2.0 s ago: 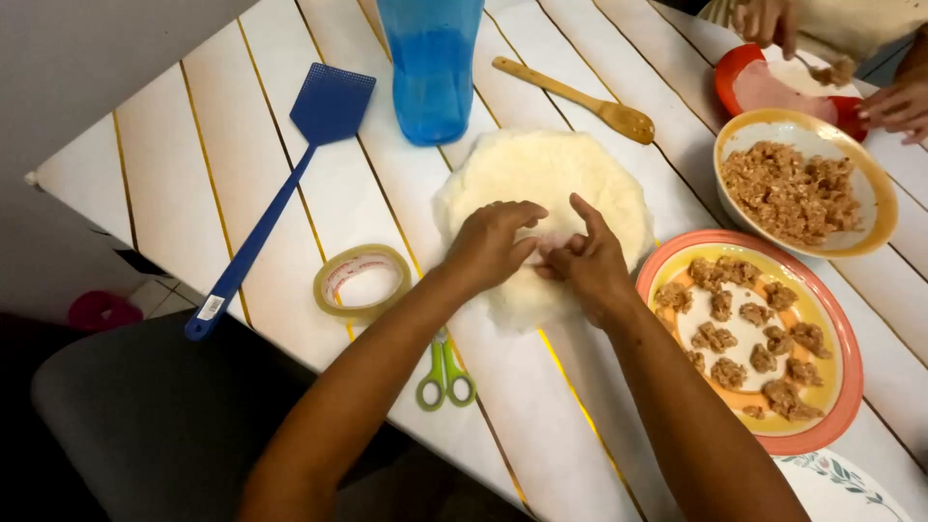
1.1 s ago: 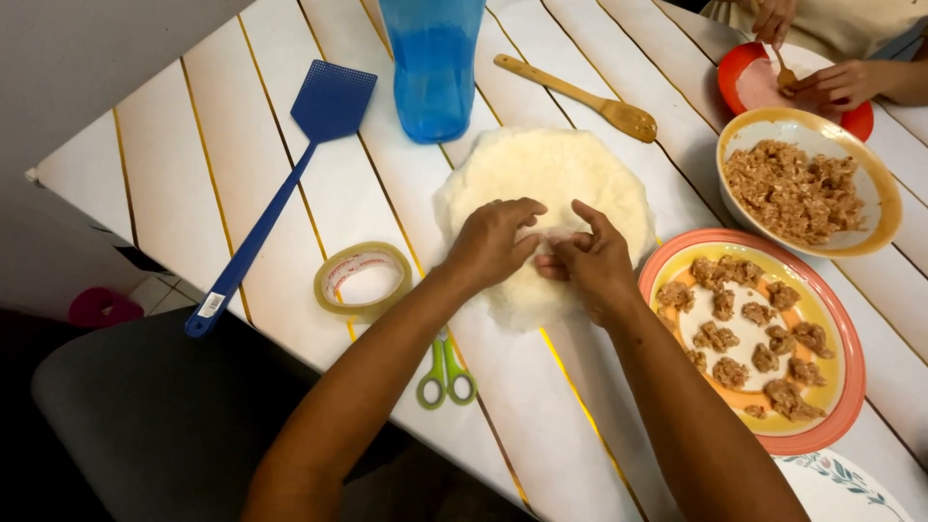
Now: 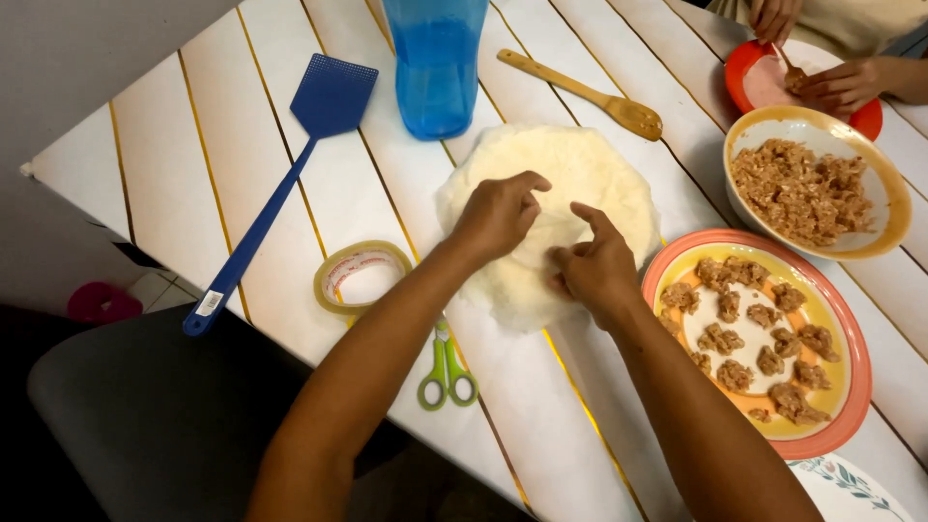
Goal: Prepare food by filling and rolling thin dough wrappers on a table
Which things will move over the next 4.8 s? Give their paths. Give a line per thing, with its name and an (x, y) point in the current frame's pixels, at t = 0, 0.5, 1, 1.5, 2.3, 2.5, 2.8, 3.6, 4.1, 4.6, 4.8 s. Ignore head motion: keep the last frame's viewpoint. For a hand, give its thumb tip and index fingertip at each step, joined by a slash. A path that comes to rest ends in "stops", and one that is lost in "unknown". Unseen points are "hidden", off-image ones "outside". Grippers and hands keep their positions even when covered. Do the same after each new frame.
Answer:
thin round dough wrapper: (558, 197) (564, 191) (561, 187) (559, 179) (550, 183) (550, 184) (547, 184) (539, 175) (538, 173) (538, 169) (536, 180)
left hand: (530, 210)/(546, 188) (544, 201)/(561, 180) (542, 197)/(559, 178) (545, 205)/(557, 194) (530, 237)/(540, 230) (522, 243)/(522, 244) (514, 247)/(515, 252) (500, 261)/(504, 263) (528, 256)/(514, 238) (530, 263)/(514, 237) (530, 255)/(519, 228)
right hand: (557, 253)/(574, 212) (556, 240)/(572, 212) (552, 259)/(569, 200) (543, 219)/(554, 199) (559, 207)/(549, 189) (560, 201)/(551, 184) (562, 198)/(552, 182) (542, 179)/(537, 172) (541, 185)/(537, 176) (550, 173)/(554, 164) (550, 201)/(541, 176)

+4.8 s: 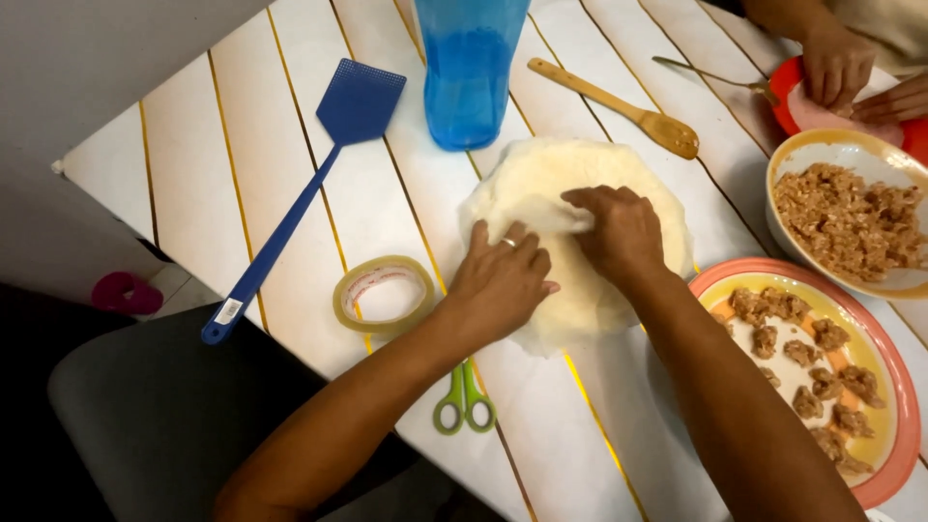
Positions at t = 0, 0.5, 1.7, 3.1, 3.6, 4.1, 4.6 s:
thin round dough wrapper: (563, 203) (566, 206) (607, 200) (617, 195) (621, 180) (614, 183) (611, 178)
left hand: (555, 284)/(544, 254) (542, 284)/(533, 252) (582, 201)/(594, 196) (597, 200)/(599, 196) (593, 161)/(588, 161) (591, 177)/(590, 170) (574, 188)/(575, 175)
right hand: (576, 225)/(568, 199) (617, 207)/(596, 195) (570, 261)/(562, 249) (573, 264)/(577, 232) (575, 265)/(579, 235) (575, 260)/(587, 222) (573, 260)/(584, 227)

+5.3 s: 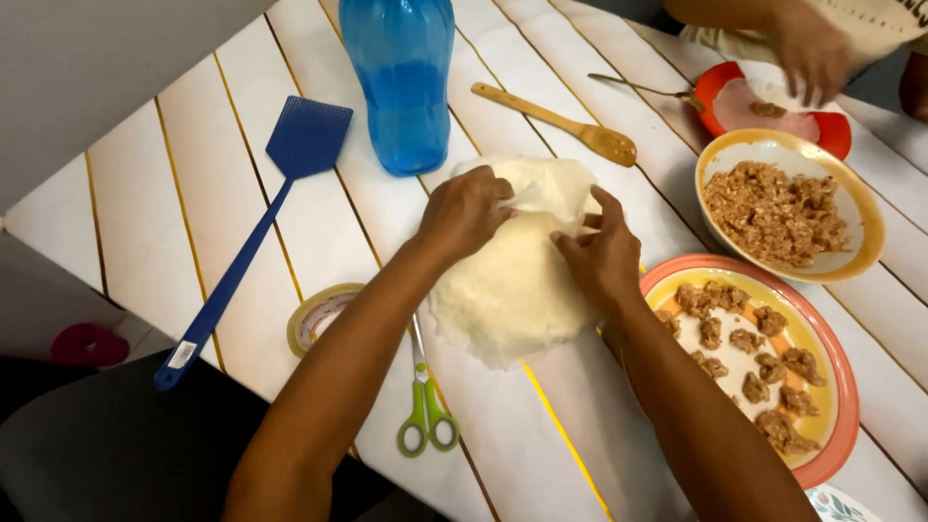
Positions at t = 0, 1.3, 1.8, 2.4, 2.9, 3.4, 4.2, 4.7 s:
thin round dough wrapper: (545, 191) (533, 196) (538, 191) (533, 181) (493, 184) (492, 185) (503, 173) (495, 184)
left hand: (505, 213)/(509, 202) (476, 207)/(494, 189) (504, 174)/(505, 171) (524, 187)/(526, 178) (456, 239)/(450, 182) (451, 247)/(437, 193) (451, 249)/(431, 198) (453, 221)/(432, 184)
right hand: (557, 238)/(599, 189) (568, 234)/(593, 191) (549, 236)/(577, 184) (525, 228)/(530, 165) (503, 210)/(509, 196) (510, 203)/(516, 188) (536, 181)/(544, 185) (511, 203)/(521, 185)

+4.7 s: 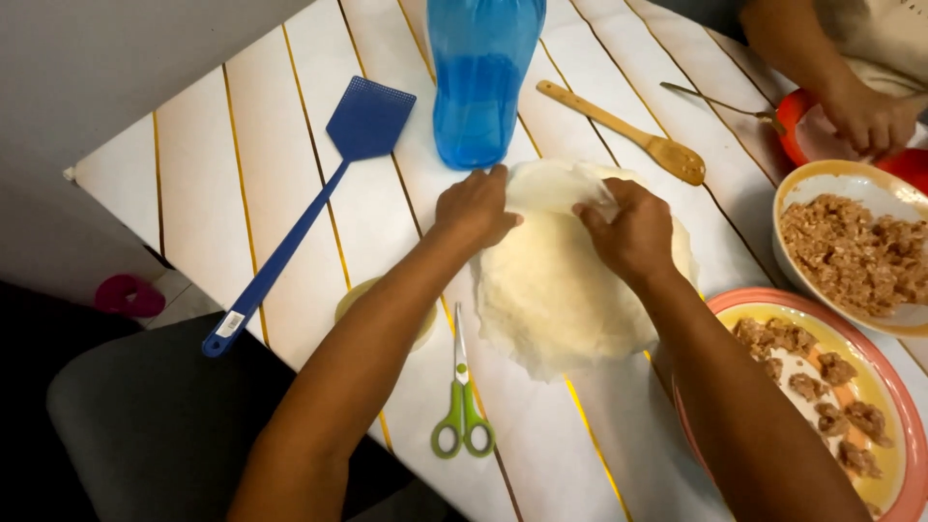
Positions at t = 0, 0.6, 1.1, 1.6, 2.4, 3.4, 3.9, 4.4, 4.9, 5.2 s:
thin round dough wrapper: (566, 186) (576, 176) (632, 165) (678, 197) (713, 213) (776, 217) outside outside outside outside
left hand: (517, 219)/(499, 179) (516, 221)/(499, 177) (516, 221)/(498, 178) (522, 221)/(497, 178) (520, 220)/(498, 175) (599, 242)/(601, 225) (810, 328)/(808, 247) outside outside outside
right hand: (580, 207)/(593, 190) (601, 183)/(611, 192) (647, 163)/(653, 167) (709, 160)/(732, 183) (756, 180)/(767, 191) (815, 185)/(831, 183) outside outside outside outside

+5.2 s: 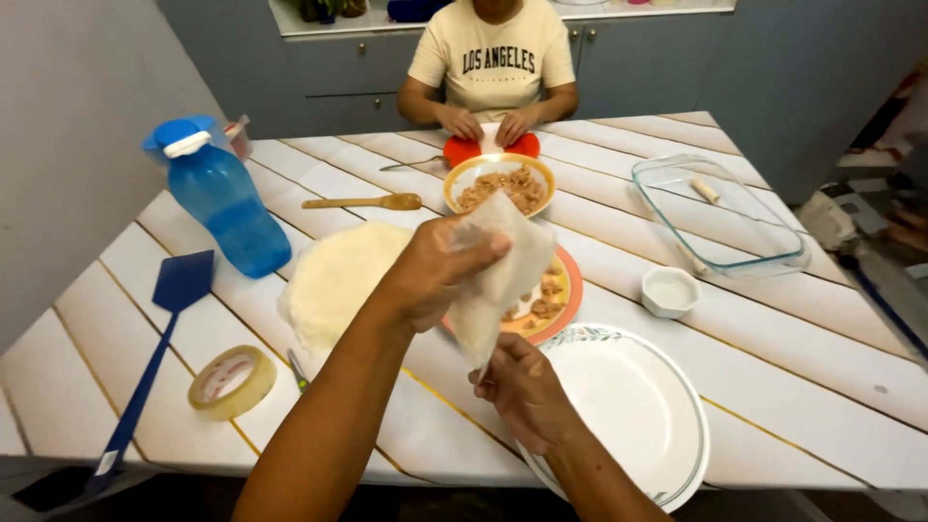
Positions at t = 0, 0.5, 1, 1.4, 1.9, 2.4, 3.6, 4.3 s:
thin round dough wrapper: (500, 276) (479, 292) (441, 315) (431, 327) (410, 345) (402, 349) (405, 368) (617, 386)
left hand: (508, 240)/(512, 235) (488, 258)/(500, 256) (439, 274)/(447, 265) (421, 287)/(434, 281) (395, 297)/(403, 294) (380, 302)/(389, 302) (432, 338)/(433, 342) (618, 342)/(625, 338)
right hand: (493, 352)/(488, 350) (493, 354)/(449, 351) (460, 393)/(440, 381) (439, 413)/(447, 404) (442, 435)/(450, 414) (444, 436)/(444, 433) (813, 389)/(801, 371) (747, 366)/(633, 339)

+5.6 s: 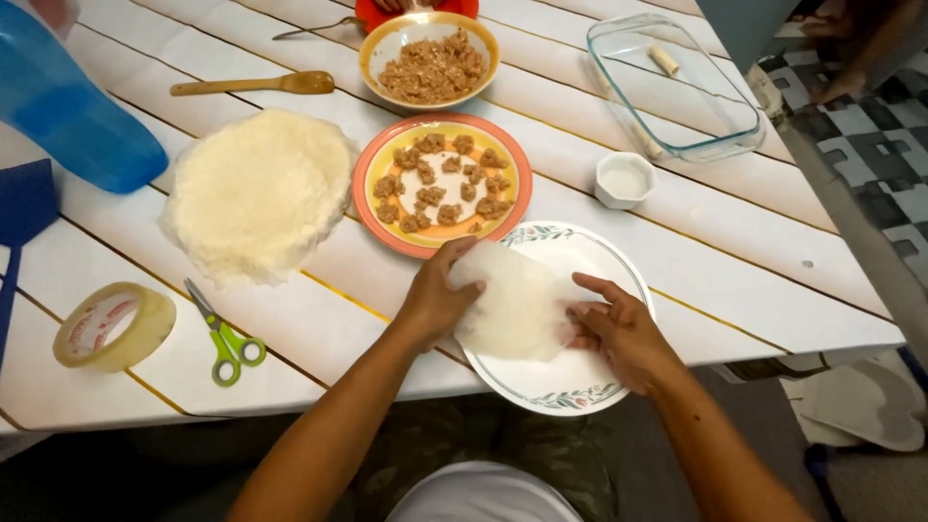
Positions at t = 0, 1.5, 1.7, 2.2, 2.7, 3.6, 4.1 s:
thin round dough wrapper: (515, 302) (519, 312) (523, 315) (520, 316) (508, 308) (482, 299) (532, 315)
left hand: (481, 285)/(473, 238) (482, 334)/(469, 296) (485, 346)/(474, 315) (471, 335)/(473, 312) (475, 303)/(493, 294) (458, 271)/(487, 240) (517, 270)/(551, 244)
right hand: (582, 311)/(577, 276) (577, 318)/(579, 262) (593, 309)/(595, 259) (607, 322)/(610, 291) (516, 302)/(494, 220) (519, 299)/(508, 272) (565, 303)/(562, 268)

